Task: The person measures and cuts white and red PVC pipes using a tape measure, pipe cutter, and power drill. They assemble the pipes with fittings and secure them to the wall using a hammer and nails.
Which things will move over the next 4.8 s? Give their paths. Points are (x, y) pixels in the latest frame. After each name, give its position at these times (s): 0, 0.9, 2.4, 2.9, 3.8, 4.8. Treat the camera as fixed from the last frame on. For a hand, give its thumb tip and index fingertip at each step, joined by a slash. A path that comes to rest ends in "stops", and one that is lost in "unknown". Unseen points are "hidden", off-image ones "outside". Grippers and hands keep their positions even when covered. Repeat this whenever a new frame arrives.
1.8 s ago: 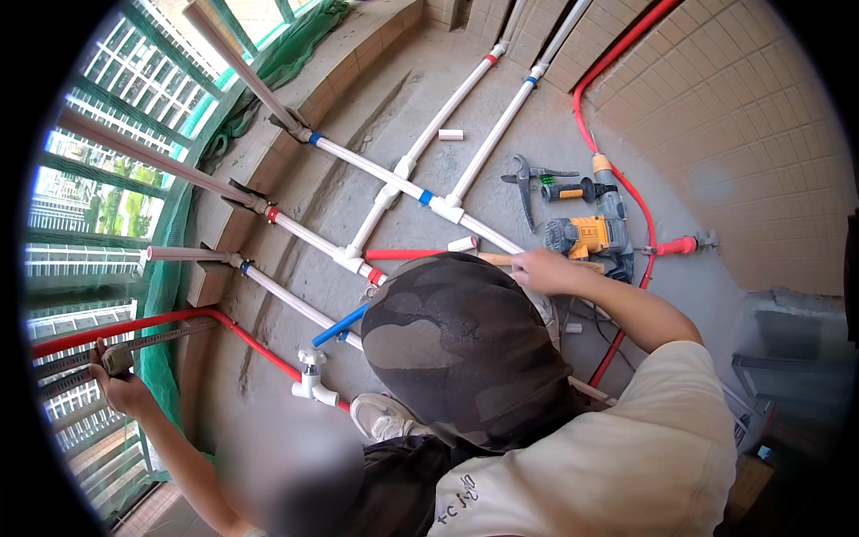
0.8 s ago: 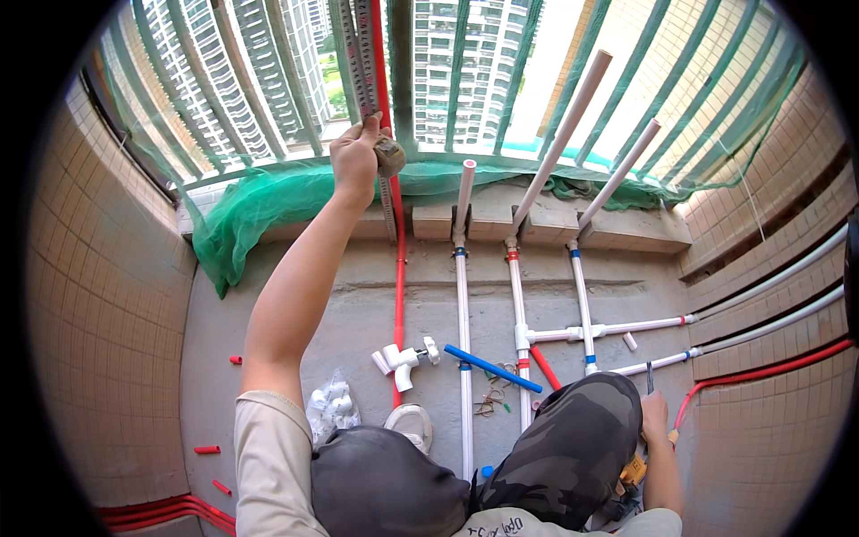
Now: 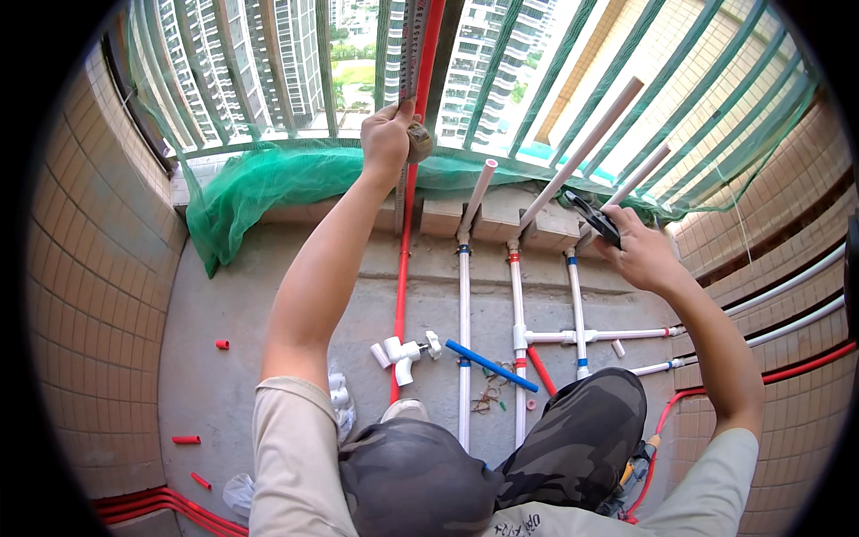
tape measure: (417, 141) (418, 143) (424, 144) (424, 143) (421, 144) (403, 159)
black pipe cutter: (592, 217) (529, 76) outside outside stops
left hand: (409, 102)/(416, 105) (407, 104)/(416, 104) (413, 103)/(421, 105) (414, 103)/(422, 106) (408, 102)/(417, 106) (391, 119)/(403, 121)
right hand: (599, 243)/(607, 216) (543, 103)/(569, 104) (496, 21)/(513, 19) (494, 19)/(511, 13) (489, 22)/(518, 22) (492, 19)/(528, 17)

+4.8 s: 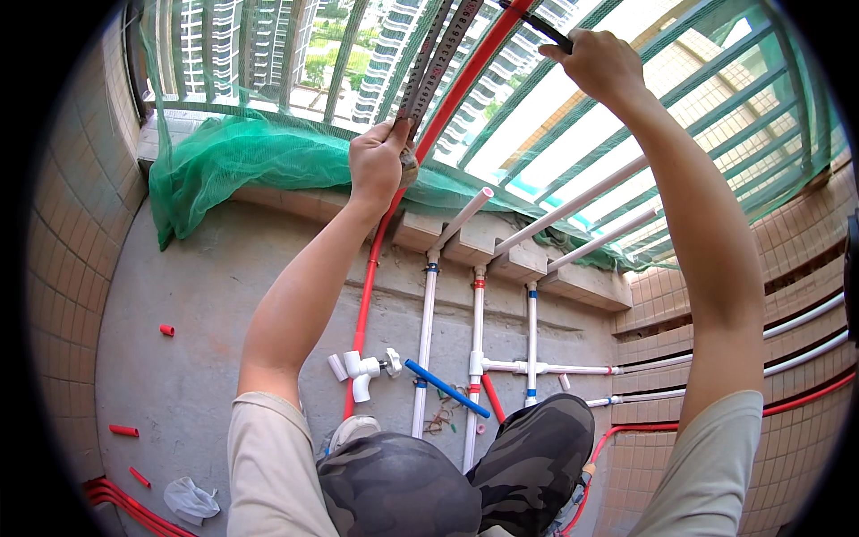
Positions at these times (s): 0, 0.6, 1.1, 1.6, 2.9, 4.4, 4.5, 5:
tape measure: (407, 166) (406, 168) (402, 167) (375, 176) hidden hidden hidden (235, 387)
black pipe cutter: (544, 28) (543, 28) (546, 29) (550, 70) (546, 433) (577, 473) (579, 475) (588, 437)
left hand: (406, 121)/(416, 126) (404, 124)/(416, 129) (400, 122)/(410, 126) (362, 127)/(374, 130) (231, 358)/(178, 313) (494, 340)/(483, 350) (507, 351)/(491, 372) (367, 436)/(358, 459)
right hand: (544, 51)/(576, 59) (548, 51)/(575, 58) (582, 55)/(579, 58) (555, 89)/(566, 80) (535, 446)/(543, 446) (562, 476)/(576, 477) (563, 478)/(577, 478) (578, 446)/(599, 441)

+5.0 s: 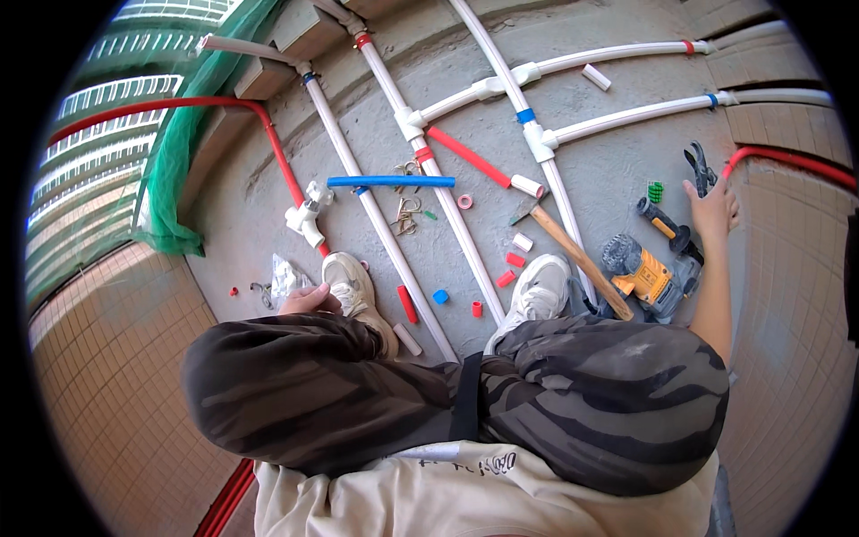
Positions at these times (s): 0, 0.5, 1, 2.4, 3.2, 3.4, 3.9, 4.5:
black pipe cutter: (701, 170) (685, 176) (685, 176) (677, 176) (568, 101) (566, 151) (597, 121) (622, 145)
left hand: (322, 281)/(334, 303) (327, 316)/(335, 348) (405, 265)/(399, 287) (417, 239)/(413, 246) (422, 234)/(418, 241) (418, 236)/(414, 243) (250, 21)/(232, 26) unknown
right hand: (688, 186)/(722, 177) (555, 213)/(559, 175) (558, 246)/(572, 212) (666, 202)/(696, 180) (618, 125)/(615, 108) (608, 153)/(603, 136) (637, 135)/(634, 123) (654, 160)/(654, 144)

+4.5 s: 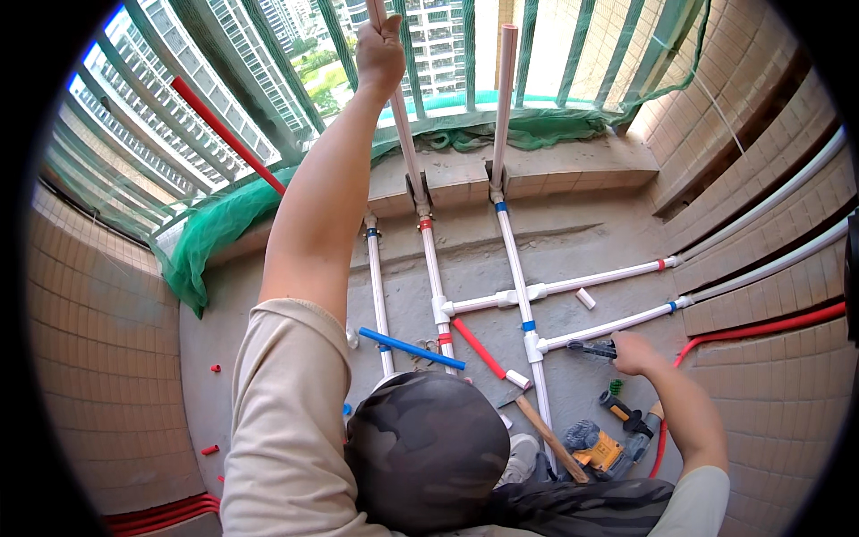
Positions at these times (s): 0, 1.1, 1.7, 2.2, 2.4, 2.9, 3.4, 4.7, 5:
black pipe cutter: (593, 349) (595, 340) (595, 341) (597, 338) (597, 339) (599, 338) (598, 337) (601, 341) (626, 336)
left hand: (397, 18)/(388, 32) (394, 23)/(391, 40) (389, 26)/(386, 40) (393, 30)/(388, 40) (394, 29)/(388, 41) (394, 29)/(389, 42) (394, 29)/(390, 41) (402, 32)/(399, 43) (391, 36)/(390, 50)
right hand: (617, 360)/(619, 347) (619, 355)/(621, 341) (623, 354)/(622, 343) (622, 353)/(623, 343) (622, 355)/(625, 343) (623, 354)/(625, 343) (622, 354)/(624, 343) (626, 356)/(629, 344) (640, 361)/(650, 346)

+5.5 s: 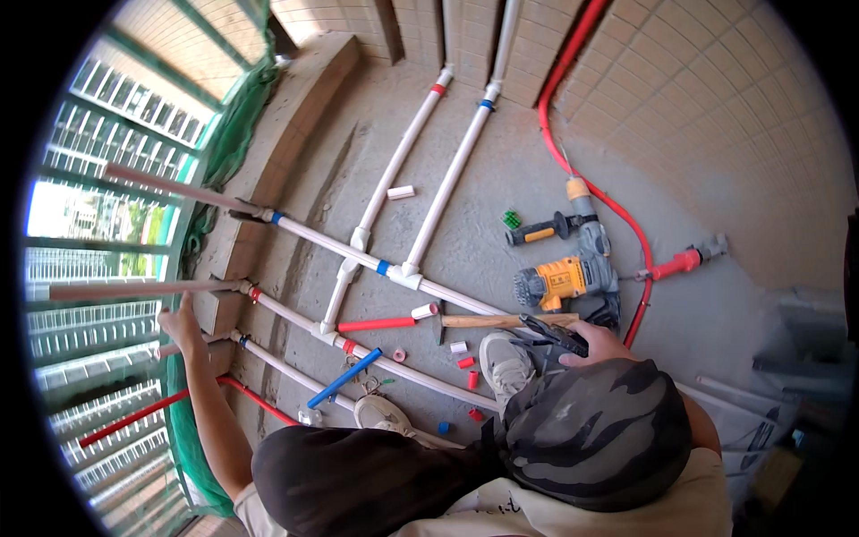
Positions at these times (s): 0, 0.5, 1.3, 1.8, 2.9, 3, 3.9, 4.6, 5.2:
black pipe cutter: (554, 334) (632, 246) (468, 226) (465, 218) stops
long white PVC pipe: hidden hidden hidden hidden (745, 384) (745, 384) (725, 359) (653, 336) (638, 317)
left hand: (176, 299)/(159, 313) (357, 391)/(363, 404) (360, 429)/(356, 435) (370, 436)/(366, 439) (280, 290)/(274, 295) (262, 253)/(257, 259) (408, 288)/(404, 283) (511, 311)/(518, 294) (470, 286)/(477, 273)
right hand: (558, 361)/(561, 328) (620, 265)/(633, 258) (470, 254)/(460, 213) (522, 308)/(524, 304) (629, 391)/(634, 388) (665, 379)/(679, 379) (579, 339)/(577, 324) (562, 376)/(562, 368) (584, 322)/(586, 302)

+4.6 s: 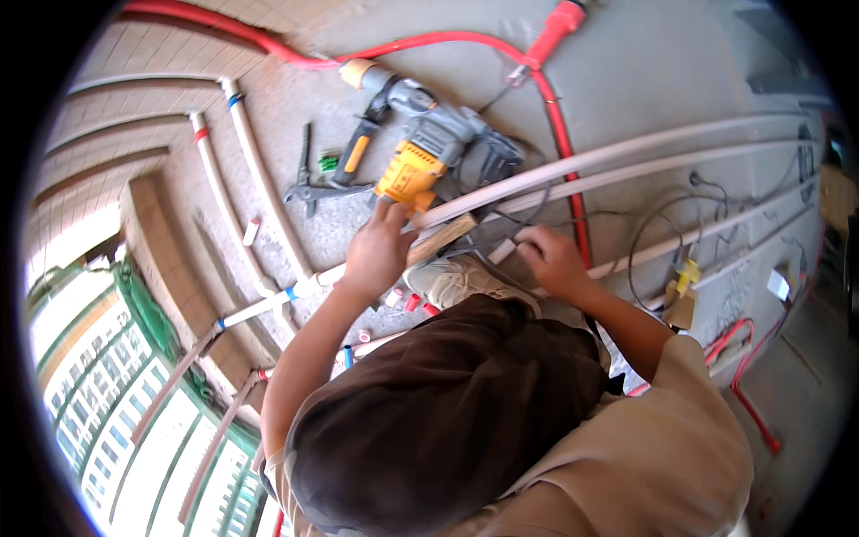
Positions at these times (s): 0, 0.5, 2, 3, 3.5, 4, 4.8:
tape measure: hidden hidden hidden (466, 462) (288, 468) (284, 444) (294, 465)
black pipe cutter: (307, 188) (307, 188) (307, 188) (314, 259) (282, 331) stops
long white PVC pipe: (577, 164) (518, 168) (343, 297) stops
short blue pipe: (348, 356) (348, 356) (373, 372) (363, 400) stops
left hand: (413, 234)/(406, 212) (352, 253)/(348, 238) (389, 374)/(379, 373) (465, 450)/(468, 451) (298, 457)/(290, 453) (292, 427)/(295, 426) (290, 451)/(293, 447)
right hand: (523, 250)/(519, 239) (498, 184)/(479, 165) (353, 185)/(312, 151) (322, 256)/(280, 253) (280, 452)/(268, 446) (263, 405)/(255, 396) (198, 359)/(194, 353)

